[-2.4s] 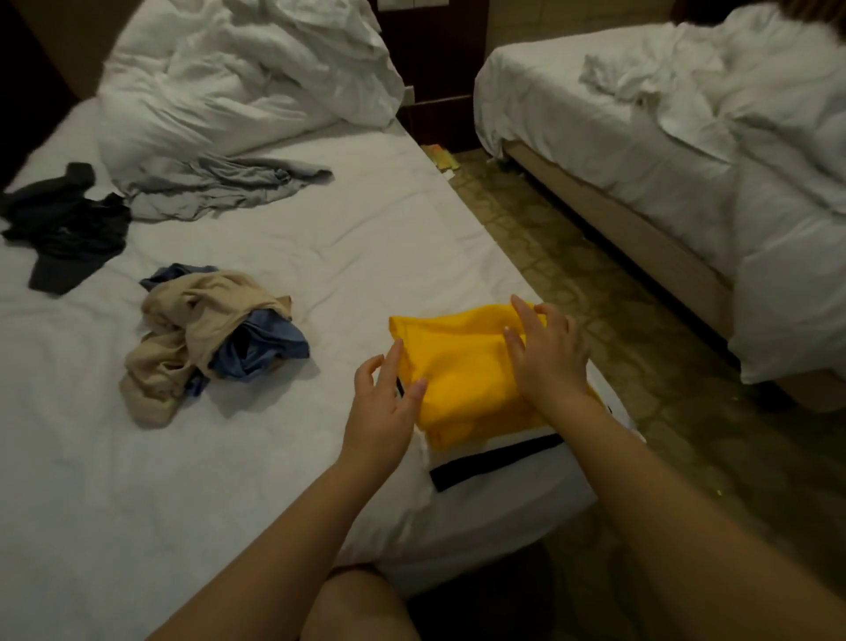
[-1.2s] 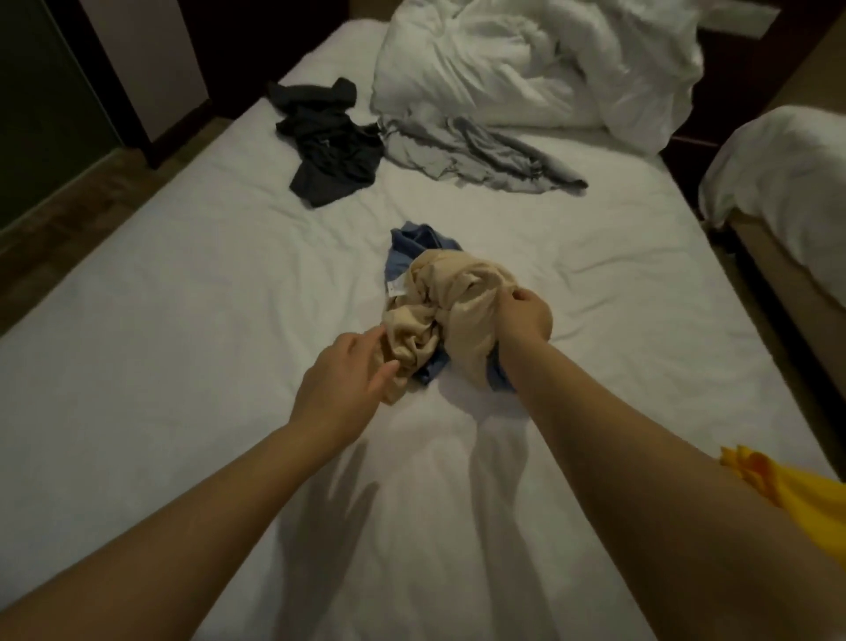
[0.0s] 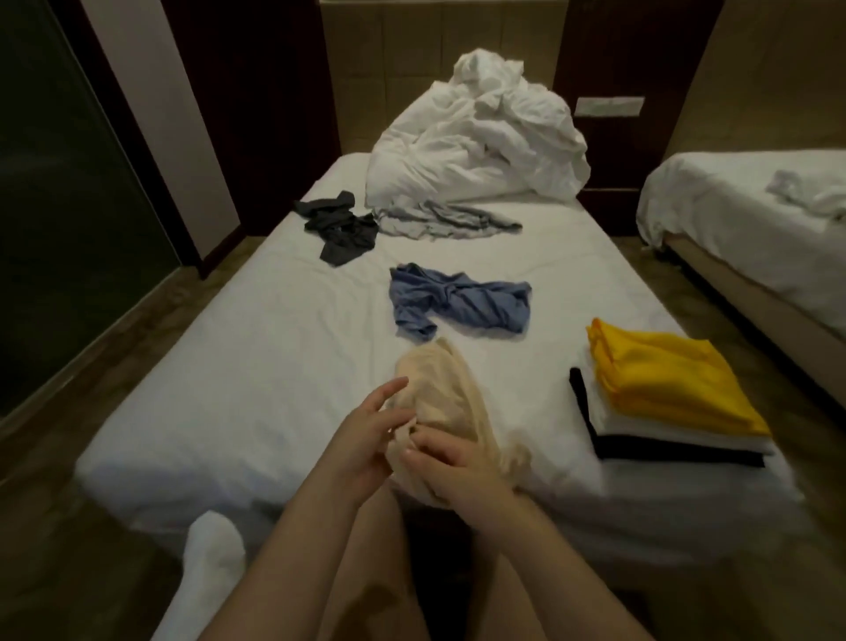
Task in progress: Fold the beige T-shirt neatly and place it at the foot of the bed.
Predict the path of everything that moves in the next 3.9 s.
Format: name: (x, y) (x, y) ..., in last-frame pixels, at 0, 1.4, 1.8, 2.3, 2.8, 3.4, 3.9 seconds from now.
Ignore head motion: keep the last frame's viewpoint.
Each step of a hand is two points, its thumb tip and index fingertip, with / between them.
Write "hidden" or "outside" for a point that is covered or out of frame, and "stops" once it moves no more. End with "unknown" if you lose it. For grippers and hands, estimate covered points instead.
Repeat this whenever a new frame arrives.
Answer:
beige T-shirt: (443, 410) (404, 388) (383, 428) (358, 404) (341, 391) (354, 333) (381, 336)
left hand: (411, 413)/(414, 384) (363, 307)/(384, 314) (382, 284)/(403, 297) (381, 244)/(400, 256) (371, 223)/(387, 228) (303, 176)/(321, 177) (283, 225)/(294, 234)
right hand: (398, 447)/(392, 462) (449, 293)/(439, 250) (389, 345)/(395, 301) (363, 321)/(350, 301) (358, 244)/(345, 230) (435, 271)/(439, 283) (434, 197)/(422, 207)

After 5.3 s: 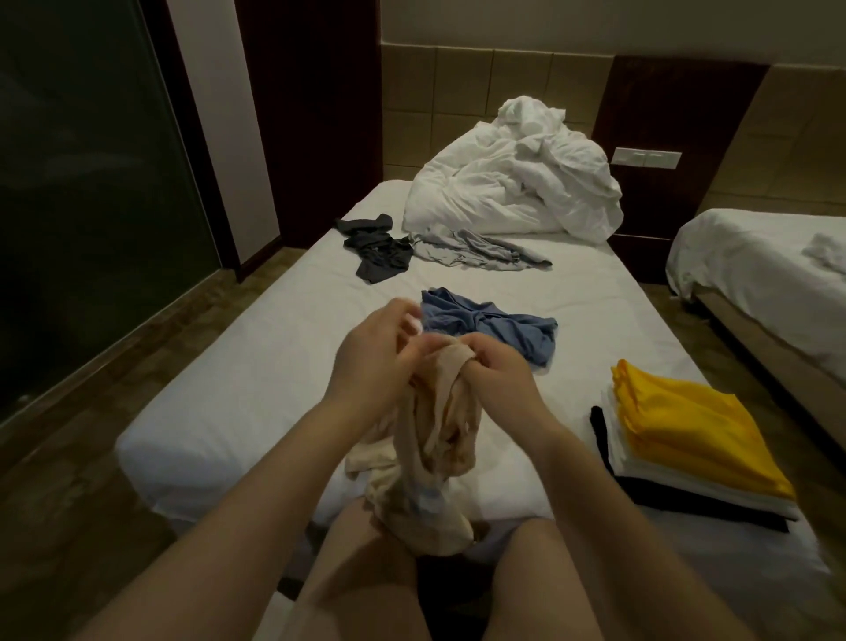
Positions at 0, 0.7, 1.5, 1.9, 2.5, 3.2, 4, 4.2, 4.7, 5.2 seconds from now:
beige T-shirt: (426, 439) (407, 437) (424, 399) (445, 397) (458, 314) (464, 300) (504, 418) (508, 448) (492, 422) (485, 427)
left hand: (437, 322)/(430, 309) (408, 284)/(416, 295) (303, 167)/(316, 185) (355, 208)/(359, 227) outside (358, 18)/(369, 42) (432, 227)/(452, 235) (489, 245)/(496, 272) (487, 266)/(496, 283) (488, 287)/(505, 289)
right hand: (453, 355)/(441, 362) (461, 409)/(469, 423) (537, 293)/(549, 301) (566, 227)/(578, 231) (691, 29)/(664, 66) outside/(677, 28) (601, 223)/(618, 207) (506, 268)/(522, 274) (484, 295)/(512, 284) (502, 299)/(510, 280)

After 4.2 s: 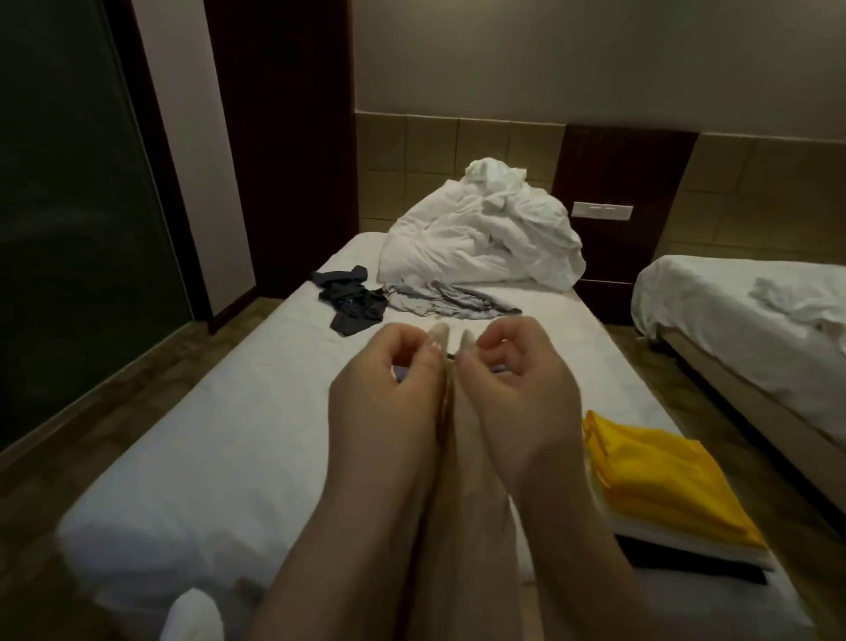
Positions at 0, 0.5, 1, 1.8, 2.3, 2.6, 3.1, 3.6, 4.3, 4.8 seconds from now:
beige T-shirt: (465, 529) (448, 502) (442, 507) (451, 399) (484, 350) (490, 372) (489, 402) (500, 405) (512, 397) (519, 309)
left hand: (440, 325)/(449, 349) (441, 342)/(449, 359) (443, 361)/(459, 364) (449, 240)/(447, 199) (457, 197)/(468, 179) (459, 233)/(474, 201) (440, 311)/(483, 304) (491, 344)/(489, 365) (456, 380)/(428, 391) (410, 200)/(401, 200)
right hand: (459, 343)/(472, 350) (439, 370)/(463, 362) (456, 374)/(460, 359) (460, 195)/(465, 213) (493, 104)/(500, 133) (503, 153)/(500, 175) (501, 202)/(496, 216) (507, 219)/(513, 234) (558, 221)/(568, 240) (641, 142)/(641, 145)

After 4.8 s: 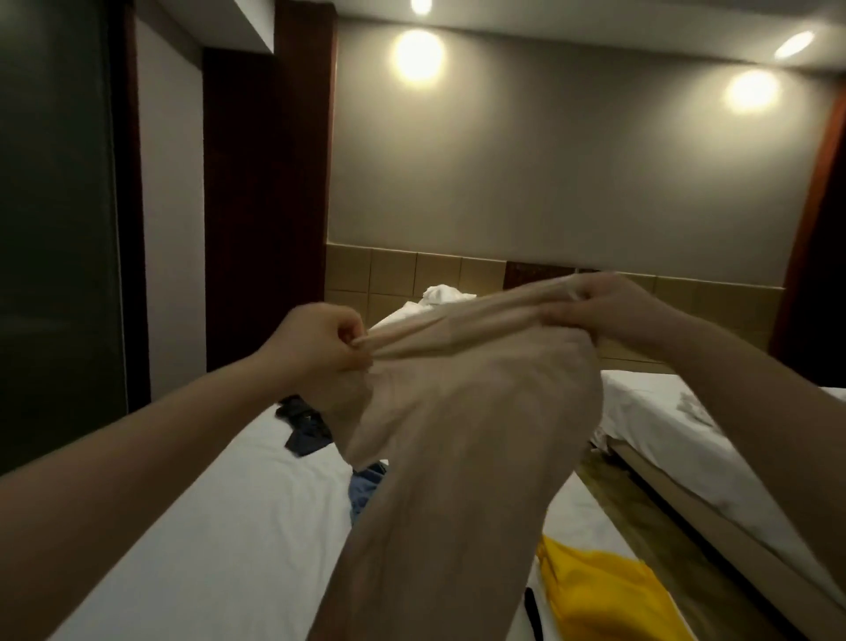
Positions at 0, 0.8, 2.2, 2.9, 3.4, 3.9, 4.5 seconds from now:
beige T-shirt: (456, 443) (451, 434) (417, 474) (394, 480) (419, 470) (466, 469) (422, 322)
left hand: (370, 353)/(364, 353) (350, 312)/(339, 305) (306, 341)/(304, 333) (296, 336)/(297, 326) (300, 314)/(305, 314) (303, 338)/(328, 338) (367, 231)/(369, 232)
right hand: (531, 322)/(531, 325) (535, 291)/(555, 291) (504, 359)/(485, 352) (479, 354)/(458, 338) (512, 322)/(495, 314) (552, 311)/(532, 313) (483, 219)/(477, 220)

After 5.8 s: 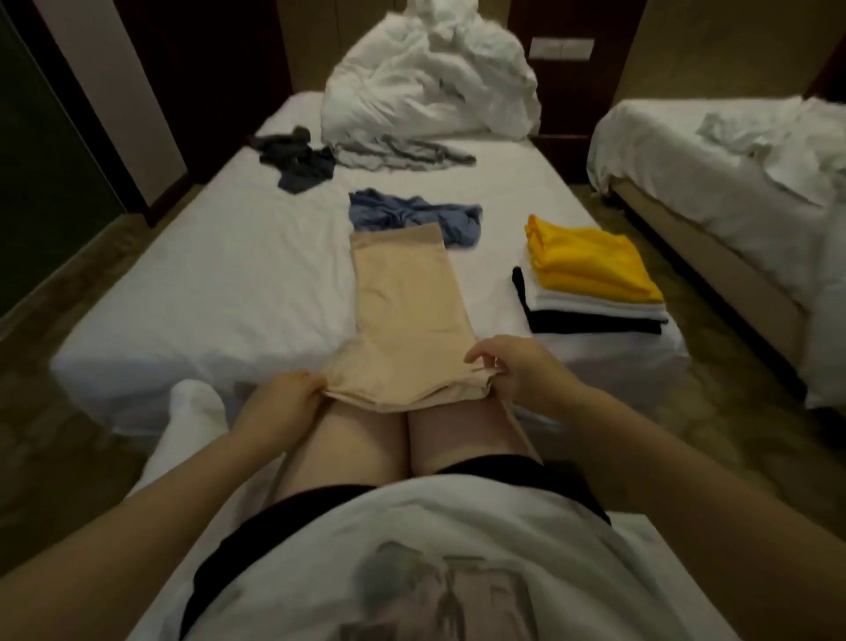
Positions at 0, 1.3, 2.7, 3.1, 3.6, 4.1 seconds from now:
left hand: (326, 380)/(319, 396) (292, 404)/(306, 401) (389, 341)/(386, 329) (365, 404)/(381, 396) (401, 423)/(402, 423) (384, 395)/(375, 400)
right hand: (494, 381)/(469, 364) (377, 412)/(376, 381) (363, 425)/(389, 434) (398, 385)/(412, 405) (460, 456)/(445, 406) (458, 454)/(446, 397)

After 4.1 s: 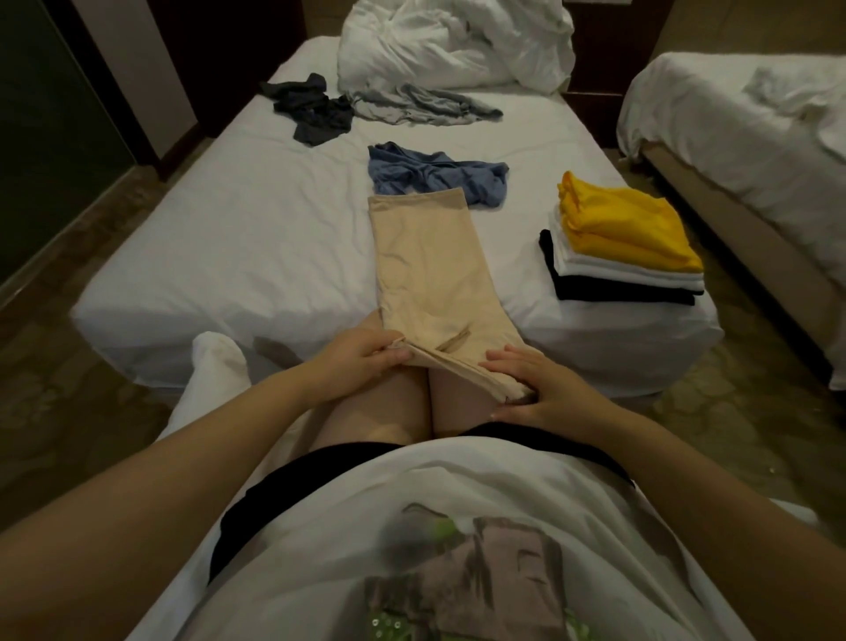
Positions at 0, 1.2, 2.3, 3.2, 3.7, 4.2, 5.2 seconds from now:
beige T-shirt: (436, 291) (429, 276) (428, 243) (427, 265) (428, 269) (427, 249) (430, 277)
left hand: (414, 353)/(402, 359) (397, 297)/(405, 311) (384, 219)/(412, 243) (390, 218)/(396, 231) (390, 218)/(405, 235) (399, 266)/(380, 276) (368, 317)/(371, 310)
right hand: (487, 415)/(476, 358) (476, 360)/(463, 338) (466, 238)/(463, 253) (449, 218)/(453, 213) (454, 206)/(468, 212) (467, 296)/(485, 276) (499, 331)/(490, 315)

